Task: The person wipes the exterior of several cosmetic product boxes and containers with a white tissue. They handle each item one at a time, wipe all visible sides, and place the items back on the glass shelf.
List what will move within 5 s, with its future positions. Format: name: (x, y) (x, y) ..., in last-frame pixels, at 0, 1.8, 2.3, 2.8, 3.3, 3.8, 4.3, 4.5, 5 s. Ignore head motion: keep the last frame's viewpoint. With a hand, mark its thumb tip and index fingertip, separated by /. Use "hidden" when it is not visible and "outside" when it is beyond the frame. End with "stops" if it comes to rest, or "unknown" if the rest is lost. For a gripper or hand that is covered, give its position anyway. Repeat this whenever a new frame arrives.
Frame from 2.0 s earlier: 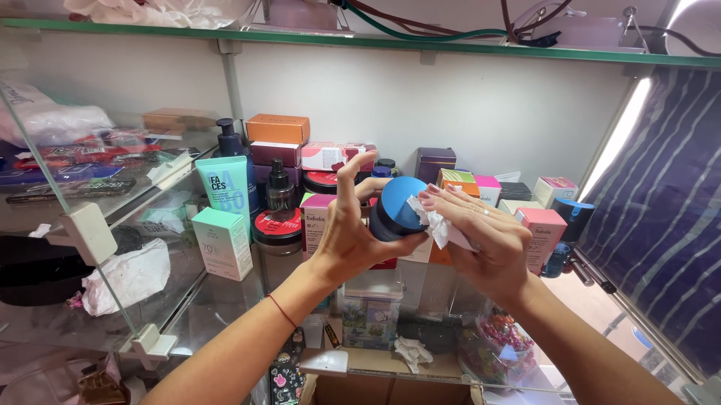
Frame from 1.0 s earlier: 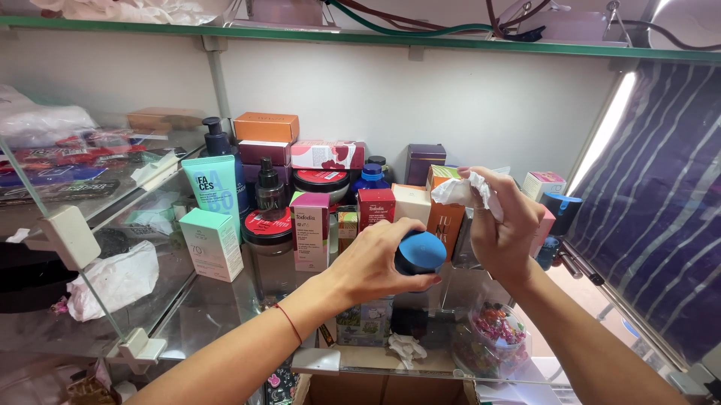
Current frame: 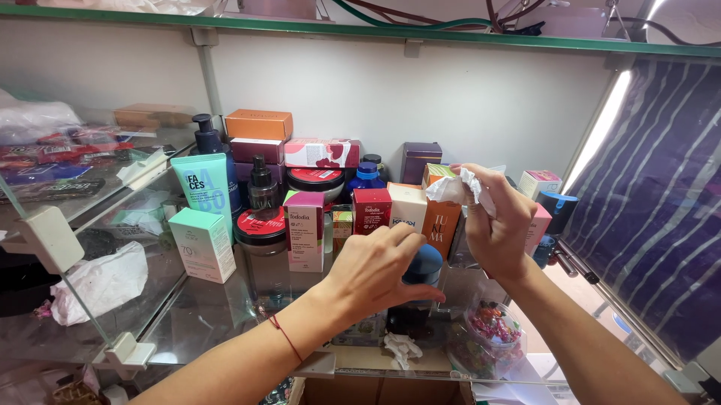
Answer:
round blue jar: (420, 266) (402, 259) stops
crumpled white tissue: (462, 189) (464, 180) (463, 181) (453, 184) (452, 227) (432, 225) (432, 223) (435, 219) (442, 225)
pink FACES carton with striped end: hidden hidden hidden (426, 397) (402, 218) (373, 218) (375, 225) (374, 224) (371, 219)
right hand: (469, 182)/(460, 172) (471, 173)/(462, 164) (470, 174)/(460, 164) (455, 179)/(447, 169) (457, 174)/(411, 197) (408, 226)/(400, 198) (406, 229)/(401, 206) (402, 230)/(408, 211) (408, 217)/(407, 216)

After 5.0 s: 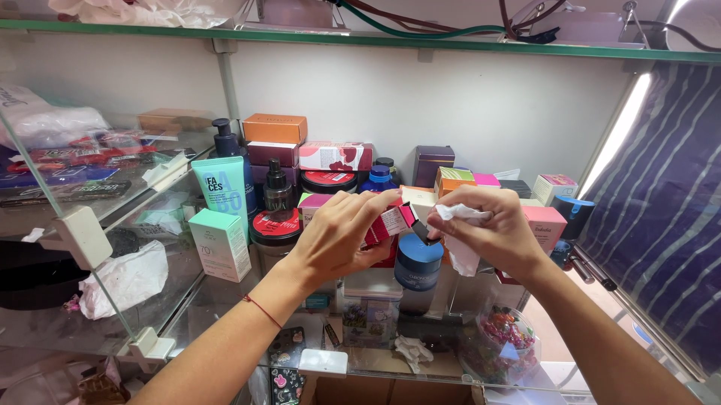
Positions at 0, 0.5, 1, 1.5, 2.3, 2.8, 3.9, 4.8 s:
crumpled white tissue: (460, 231) (444, 234) (454, 233) (446, 237) (487, 201) (471, 211) (425, 224) (414, 217)
pink FACES carton with striped end: (390, 224) (398, 234) (399, 230) (399, 234) (403, 239) (392, 291) (380, 296) (380, 296)
left hand: (388, 234)/(398, 195) (387, 238)/(407, 217) (393, 235)/(407, 226) (394, 240)/(410, 227) (392, 257)/(409, 219) (411, 284)/(414, 218) (409, 247)/(415, 220) (399, 242)/(409, 209)
right hand: (426, 222)/(425, 221) (418, 245)/(410, 227) (439, 230)/(424, 214) (431, 234)/(415, 222) (479, 179)/(470, 183) (455, 188)/(450, 192) (426, 232)/(414, 227) (421, 229)/(401, 225)

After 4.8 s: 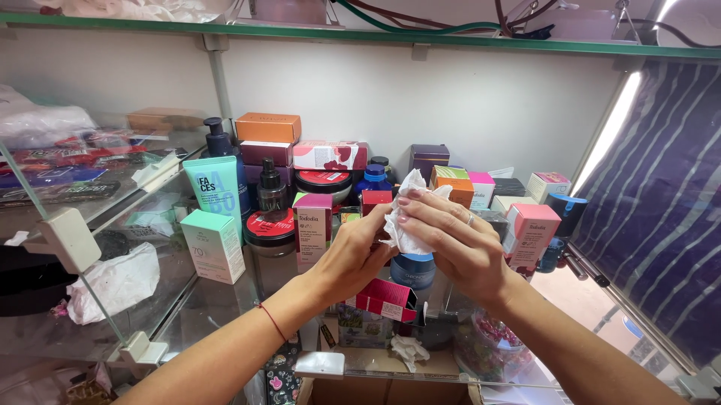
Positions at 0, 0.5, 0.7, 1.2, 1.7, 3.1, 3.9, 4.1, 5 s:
crumpled white tissue: (411, 216) (409, 223) (395, 231) (397, 233) (396, 227) (412, 253) (472, 208) (486, 204) (490, 209)
pink FACES carton with striped end: (381, 298) (381, 298) (381, 298) (381, 298) (381, 298) (381, 298) (381, 298) (382, 300) (392, 234)
small black FACES tube: hidden (388, 189) (381, 186) (375, 183) (407, 187) (388, 181) (429, 209) (442, 200) (442, 208)
left hand: (395, 241)/(405, 208) (376, 212)/(389, 198) (372, 205)/(389, 194) (364, 188)/(363, 164) (381, 202)/(397, 187) (376, 195)/(393, 179) (405, 225)/(413, 196) (414, 311)/(417, 271) (405, 241)/(413, 208)
right hand: (418, 228)/(398, 224) (413, 234)/(399, 218) (417, 248)/(384, 238) (411, 249)/(385, 241) (412, 248)/(385, 240) (417, 267)/(400, 259) (455, 184)/(456, 194) (482, 174)/(478, 184) (491, 187)/(489, 194)

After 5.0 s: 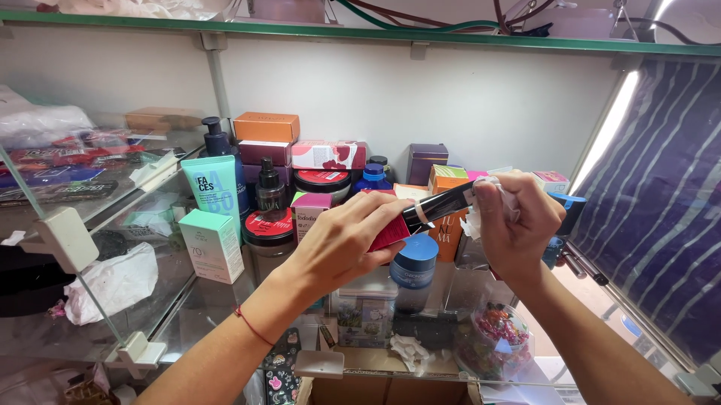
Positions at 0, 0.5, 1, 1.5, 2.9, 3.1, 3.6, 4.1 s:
crumpled white tissue: (487, 206) (465, 209) (443, 223) (440, 228) (426, 200) (402, 212) (396, 209) (383, 218)
pink FACES carton with striped end: (389, 231) (381, 220) (382, 219) (378, 218) (385, 223) (376, 229) (382, 239) (378, 214)
small black FACES tube: (439, 206) (426, 203) (409, 204) hidden hidden hidden hidden hidden
left hand: (403, 239)/(411, 205) (394, 229)/(404, 190) (399, 231)/(404, 191) (395, 223)/(395, 196) (406, 237)/(401, 191) (403, 237)/(396, 182) (404, 236)/(397, 190) (366, 183)/(380, 172)
right hand: (488, 184)/(486, 191) (456, 181)/(454, 190) (425, 203)/(422, 198) (410, 212)/(414, 181) (440, 198)/(431, 170) (410, 219)/(398, 214) (409, 217)/(399, 209) (402, 231)/(378, 229)

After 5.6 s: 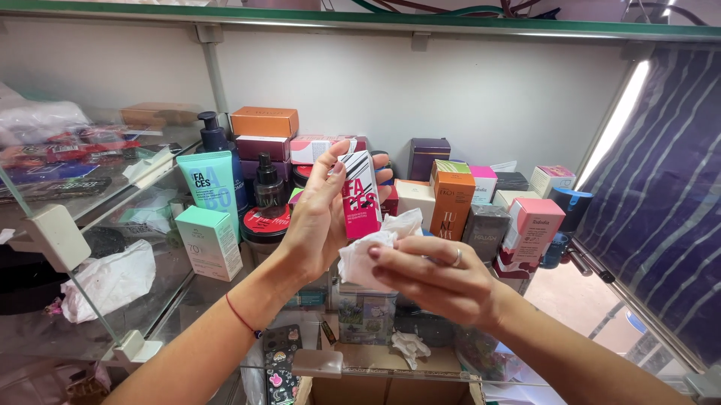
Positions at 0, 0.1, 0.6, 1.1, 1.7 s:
crumpled white tissue: (375, 250) (366, 260) (410, 218) stops
pink FACES carton with striped end: (360, 196) (364, 198) (333, 169) (279, 148) (288, 171)
left hand: (340, 167)/(354, 145) (344, 168)/(358, 146) (304, 149)/(311, 123) (282, 135)/(275, 113) (304, 176)/(297, 155)
right hand: (385, 271)/(371, 268) (374, 295)/(362, 284) (405, 234)/(395, 236) (404, 234)/(394, 244) (405, 236)/(397, 245)

